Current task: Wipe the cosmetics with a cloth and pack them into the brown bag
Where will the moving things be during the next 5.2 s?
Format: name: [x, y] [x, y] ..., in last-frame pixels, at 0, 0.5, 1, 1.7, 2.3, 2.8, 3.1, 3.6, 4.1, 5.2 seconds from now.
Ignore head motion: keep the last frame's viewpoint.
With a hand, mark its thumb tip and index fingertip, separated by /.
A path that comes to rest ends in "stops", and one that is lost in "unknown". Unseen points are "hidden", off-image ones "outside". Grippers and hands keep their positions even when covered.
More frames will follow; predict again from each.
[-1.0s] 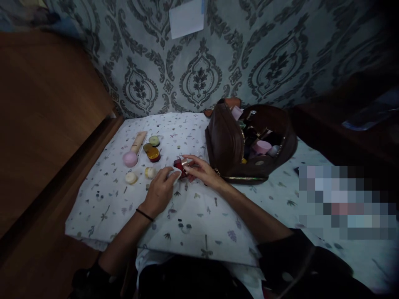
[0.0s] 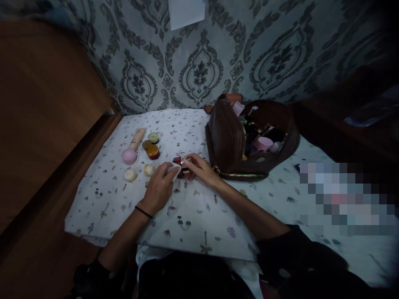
right hand: [183, 160]/[182, 160] [182, 168]/[181, 156] [180, 163]/[182, 162] [182, 168]/[182, 154] [183, 161]/[184, 160] [182, 165]/[182, 155] [182, 163]/[183, 160] [185, 159]/[187, 159] [181, 168]/[186, 158] [181, 167]/[183, 161]

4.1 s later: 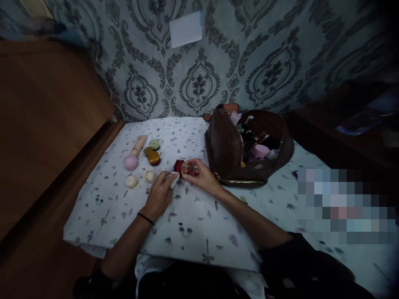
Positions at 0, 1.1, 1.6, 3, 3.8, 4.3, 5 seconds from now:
red cosmetic jar with metallic lid: [181, 168] [181, 174] [182, 171] [183, 176] [179, 177] [203, 178] [268, 90]
white wiping cloth: [175, 179] [174, 177] [176, 178] [172, 178] [162, 180] [161, 180] [248, 116]
left hand: [167, 187]/[179, 175] [166, 186]/[179, 173] [167, 187]/[181, 175] [165, 186]/[176, 171] [170, 181]/[168, 173] [171, 179]/[166, 169] [248, 117]/[249, 119]
right hand: [182, 175]/[186, 165] [182, 174]/[183, 168] [184, 172]/[184, 167] [189, 171]/[182, 170] [184, 180]/[180, 168] [213, 188]/[196, 163] [273, 82]/[270, 88]

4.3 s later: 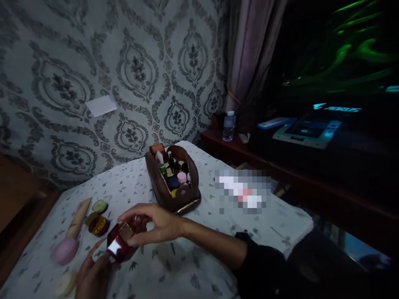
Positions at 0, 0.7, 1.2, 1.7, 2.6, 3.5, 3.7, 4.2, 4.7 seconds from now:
red cosmetic jar with metallic lid: [122, 241] [163, 139] [160, 147] [162, 150] [165, 155] hidden hidden hidden hidden
white wiping cloth: [100, 257] [161, 157] [157, 158] [156, 159] [144, 156] [70, 247] [48, 256] [64, 254] [43, 248]
round pink cosmetic jar: [65, 251] [65, 251] [65, 251] [65, 251] [65, 251] [65, 251] [65, 251] [65, 251] [63, 241]
left hand: [111, 249]/[108, 236] [162, 158]/[163, 159] [160, 158]/[159, 160] [159, 159]/[159, 161] [147, 155]/[147, 158] [73, 239]/[76, 236] [52, 246]/[55, 242] [69, 251]/[75, 242] [59, 238]/[56, 233]
right hand: [127, 249]/[117, 225] [165, 134]/[166, 137] [161, 145]/[163, 142] [161, 161]/[159, 156] [174, 145]/[168, 147] [120, 242]/[115, 246] [108, 232]/[106, 219] [97, 236]/[98, 219] [94, 239]/[95, 224]

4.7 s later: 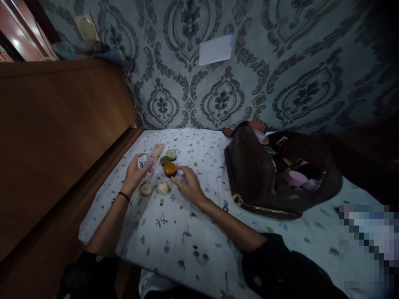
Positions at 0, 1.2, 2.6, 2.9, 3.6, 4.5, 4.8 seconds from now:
white wiping cloth: [143, 162] [186, 193] [184, 203] [187, 205] [193, 203] [187, 197] [188, 199]
round pink cosmetic jar: [150, 164] [201, 196] [199, 198] [203, 191] [198, 191] [196, 201] [197, 202]
left hand: [153, 162]/[150, 157] [189, 191]/[191, 189] [188, 190]/[193, 190] [193, 194]/[196, 193] [194, 201]/[199, 199] [190, 194]/[193, 192] [195, 200]/[196, 191]
right hand: [172, 178]/[174, 167] [208, 199]/[199, 193] [206, 206]/[200, 192] [208, 199]/[205, 186] [198, 205]/[201, 185] [195, 214]/[196, 194] [195, 214]/[194, 195]

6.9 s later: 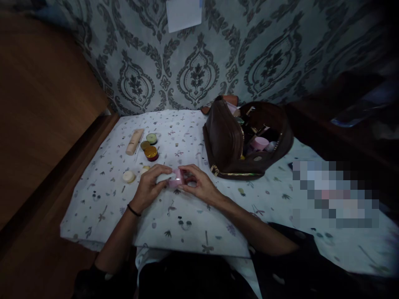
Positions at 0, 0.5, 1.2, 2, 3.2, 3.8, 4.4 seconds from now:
round pink cosmetic jar: [176, 178] [176, 179] [181, 178] [185, 167] [185, 167] [182, 173] [184, 176]
left hand: [170, 179]/[172, 174] [168, 174]/[170, 170] [171, 174]/[171, 172] [175, 176]/[174, 175] [174, 177]/[174, 172] [182, 180]/[179, 165] [183, 184]/[179, 166]
right hand: [178, 186]/[176, 169] [178, 188]/[175, 170] [179, 187]/[175, 170] [186, 171]/[185, 159] [192, 164]/[188, 162] [185, 173]/[182, 168] [190, 169]/[184, 175]

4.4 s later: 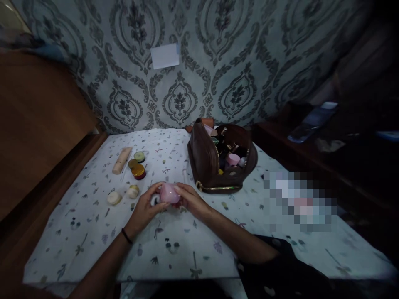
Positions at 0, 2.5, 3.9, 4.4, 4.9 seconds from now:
white wiping cloth: [156, 200] [163, 202] stops
round pink cosmetic jar: [170, 194] [223, 135] [221, 143] hidden hidden
left hand: [169, 201]/[166, 184] [169, 192]/[165, 190] [171, 195]/[168, 192] unknown
right hand: [175, 186]/[170, 192] [223, 147]/[221, 137] [226, 140]/[223, 135] [220, 140]/[214, 134] [218, 142]/[211, 136]

